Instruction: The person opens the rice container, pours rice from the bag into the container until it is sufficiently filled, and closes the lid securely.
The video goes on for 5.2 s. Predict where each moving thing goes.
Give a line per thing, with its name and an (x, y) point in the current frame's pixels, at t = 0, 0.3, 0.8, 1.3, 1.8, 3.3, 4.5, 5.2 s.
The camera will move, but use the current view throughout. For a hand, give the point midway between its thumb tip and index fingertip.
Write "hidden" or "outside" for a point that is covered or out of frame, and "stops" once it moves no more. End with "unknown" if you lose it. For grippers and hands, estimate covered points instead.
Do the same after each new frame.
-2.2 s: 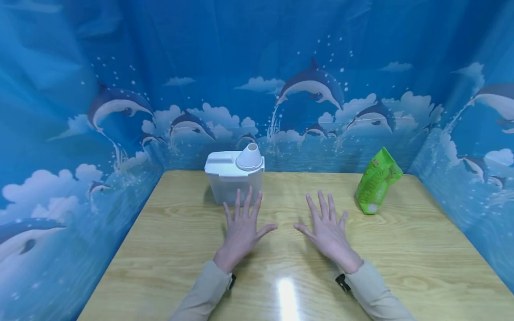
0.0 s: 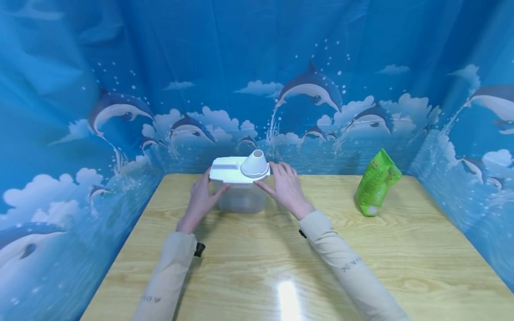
translucent rice container with white lid: (240, 183) (245, 184) (249, 186) (256, 189) (261, 191) (277, 199) (285, 207) (286, 210)
left hand: (219, 174) (223, 176) (228, 178) (235, 180) (240, 182) (255, 191) (262, 201) (262, 206)
right hand: (262, 173) (267, 174) (271, 177) (279, 179) (284, 182) unknown

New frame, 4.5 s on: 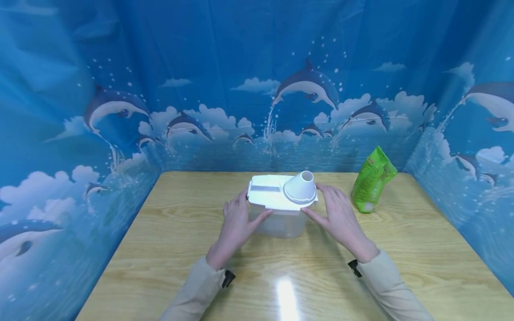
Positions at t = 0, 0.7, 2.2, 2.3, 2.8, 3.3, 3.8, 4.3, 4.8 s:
left hand: (259, 198) (259, 203) (258, 204) (258, 204) (248, 193) stops

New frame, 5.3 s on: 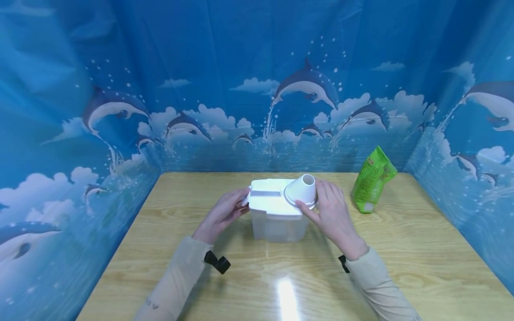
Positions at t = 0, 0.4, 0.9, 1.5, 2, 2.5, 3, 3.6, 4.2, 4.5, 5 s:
left hand: (249, 190) (249, 189) (252, 180) (283, 198) stops
right hand: (304, 193) (304, 194) (304, 194) (304, 193) (307, 190) (318, 192) (316, 195) (315, 197) (315, 198) (315, 197) (317, 188)

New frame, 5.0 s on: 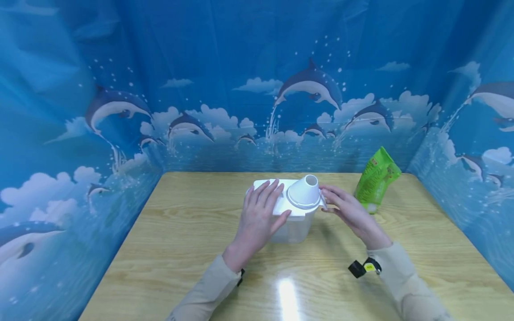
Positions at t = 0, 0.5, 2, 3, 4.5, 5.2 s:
left hand: (286, 200) (281, 193) (261, 200) (265, 193) (274, 204) (275, 205)
right hand: (320, 189) (318, 190) (315, 185) (309, 205) (309, 193) (298, 199)

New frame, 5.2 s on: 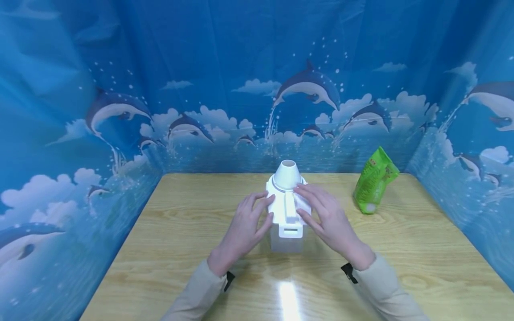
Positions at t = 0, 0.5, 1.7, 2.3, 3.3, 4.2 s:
left hand: (274, 205) (274, 205) (264, 195) (267, 195) stops
right hand: (296, 199) (286, 211) unknown

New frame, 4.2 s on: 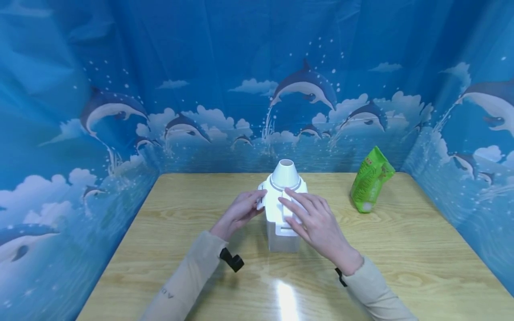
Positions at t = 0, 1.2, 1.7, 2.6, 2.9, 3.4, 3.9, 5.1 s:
left hand: (267, 194) (270, 191) (282, 207) stops
right hand: (282, 210) (283, 210) (284, 209) (292, 198) (310, 182) (308, 194) (304, 197) (303, 197)

